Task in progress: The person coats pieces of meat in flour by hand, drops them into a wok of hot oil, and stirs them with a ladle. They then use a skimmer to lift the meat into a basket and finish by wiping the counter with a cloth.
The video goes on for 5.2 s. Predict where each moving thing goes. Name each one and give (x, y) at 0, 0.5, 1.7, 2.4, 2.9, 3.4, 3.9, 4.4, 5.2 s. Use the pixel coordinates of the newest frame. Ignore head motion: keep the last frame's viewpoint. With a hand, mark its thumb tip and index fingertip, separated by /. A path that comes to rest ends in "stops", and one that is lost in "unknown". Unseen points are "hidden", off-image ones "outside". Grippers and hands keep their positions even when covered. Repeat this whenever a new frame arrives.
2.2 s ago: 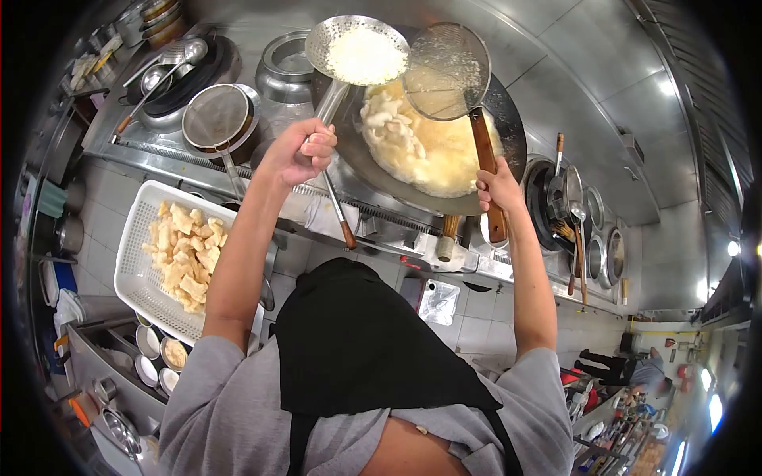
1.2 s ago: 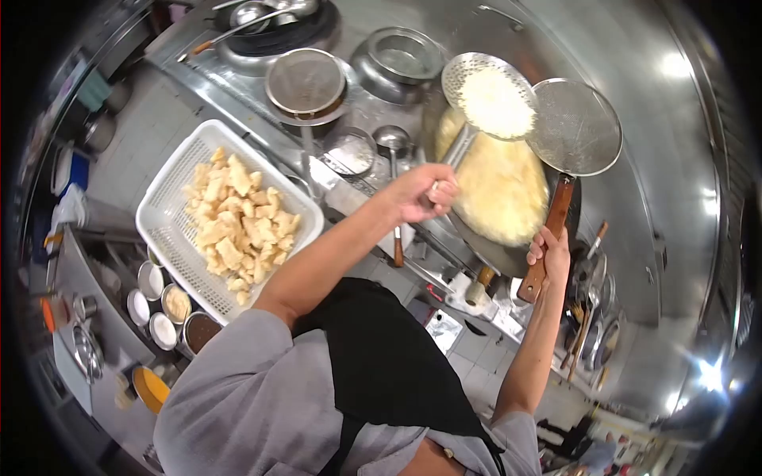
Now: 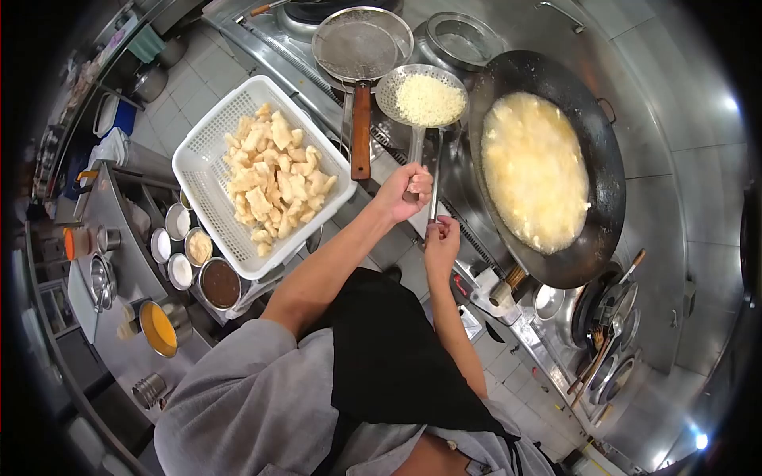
perforated steel skimmer: (420, 99) (407, 130) (415, 116) (415, 116) (415, 116) (415, 116) (415, 116) (417, 118) (415, 129)
long steel ladle with wooden grip: (437, 176) (444, 175) (454, 57) (435, 95) (438, 163) (443, 93) (458, 63) (459, 117) (447, 170)
left hand: (425, 171)/(420, 170) (407, 194)/(403, 196) (360, 225)/(367, 210) (403, 187)/(406, 179) (389, 199)/(393, 195) (341, 211)/(343, 203) (327, 229)/(329, 216) (415, 192)/(400, 189) (407, 201)/(399, 208)
right hand: (432, 226)/(436, 220) (427, 232)/(437, 225) (444, 75)/(443, 84) (452, 114)/(460, 125) (414, 200)/(419, 199) (419, 122)/(423, 123) (459, 61)/(464, 71) (470, 134)/(479, 151) (434, 224)/(440, 219)

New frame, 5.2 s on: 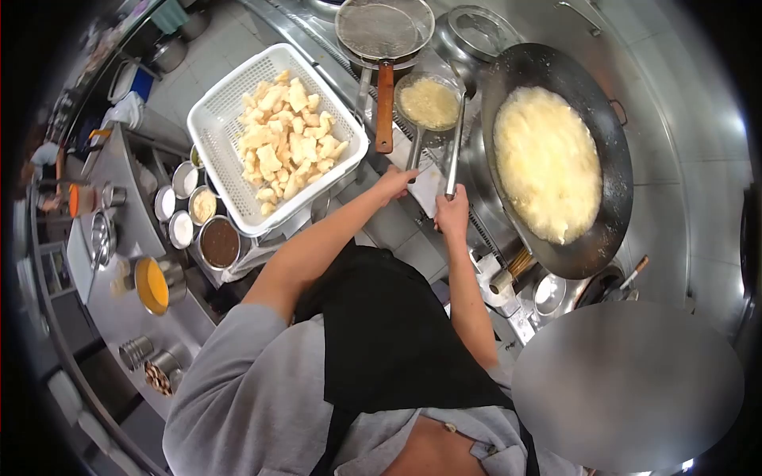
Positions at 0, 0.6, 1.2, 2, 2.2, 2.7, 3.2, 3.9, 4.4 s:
long steel ladle with wooden grip: (457, 143) (437, 163) stops
light green cloth: hidden hidden hidden hidden hidden hidden hidden (132, 449) outside
left hand: (415, 174)/(406, 181) (340, 358)/(335, 348) outside/(305, 472) outside outside (252, 471)/(254, 471) outside (121, 452)/(121, 473) outside
right hand: (441, 196)/(447, 192) (344, 239)/(346, 223) (271, 440)/(261, 439) unknown

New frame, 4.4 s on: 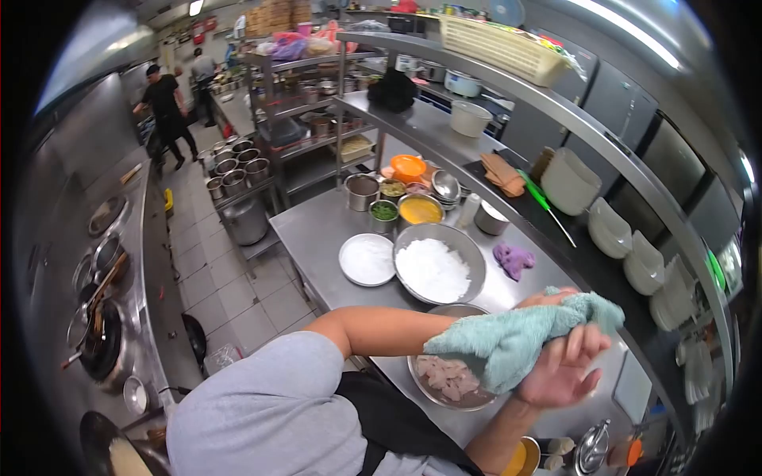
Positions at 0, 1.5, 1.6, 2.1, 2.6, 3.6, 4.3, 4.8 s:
light green cloth: (518, 336) (689, 218) stops
left hand: (582, 312)/(583, 304) (405, 358)/(409, 351) (393, 343)/(396, 338) (292, 307)/(291, 301) (165, 325)/(166, 324) (150, 349)/(151, 351) (191, 453)/(190, 454) outside
right hand: (581, 369)/(593, 336) (702, 213)/(718, 185) (639, 220)/(652, 197) (305, 332)/(309, 325) (202, 330)/(196, 322) (165, 347)/(161, 347) (243, 331)/(245, 332) (222, 406)/(222, 406)

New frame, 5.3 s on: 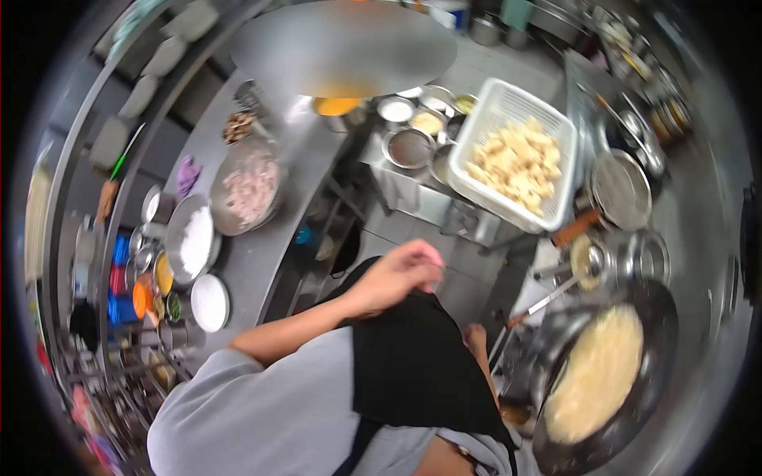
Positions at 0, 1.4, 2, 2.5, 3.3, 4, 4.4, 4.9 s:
long steel ladle with wooden grip: (552, 294) (552, 294) (552, 294) (552, 294) (552, 294) (559, 290) (557, 286) (587, 283)
left hand: (438, 272)/(440, 267) (506, 194)/(505, 190) (514, 213)/(500, 197) (515, 187)/(498, 183) (495, 214)/(495, 204) (374, 228)/(372, 229) (395, 228)/(393, 228) (473, 245)/(471, 245)
right hand: (469, 326)/(467, 327) (368, 372)/(377, 374) (357, 383)/(357, 385) (348, 388)/(348, 386) (351, 393)/(350, 392) (514, 319)/(525, 330) (523, 299)/(538, 310) (564, 290)/(562, 293)

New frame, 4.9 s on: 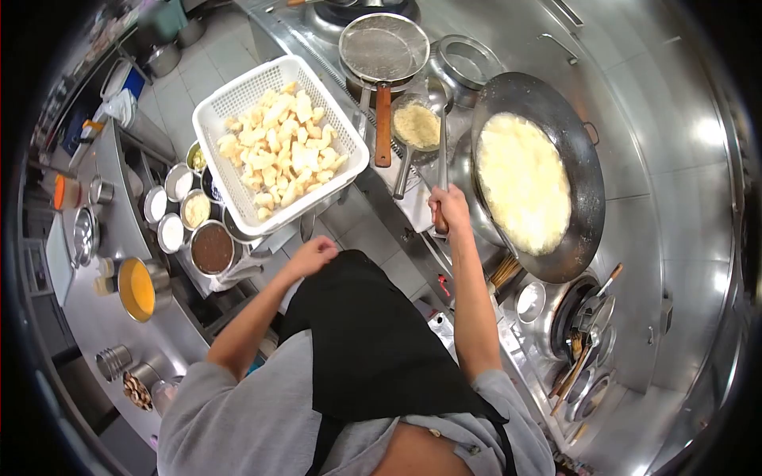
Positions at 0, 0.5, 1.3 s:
long steel ladle with wooden grip: (442, 155) (546, 219) (558, 192)
left hand: (336, 252)/(334, 251) (439, 269)/(439, 261) (505, 277)/(529, 247)
right hand: (434, 193)/(435, 196) (510, 268)/(514, 261) (560, 219)/(559, 220)

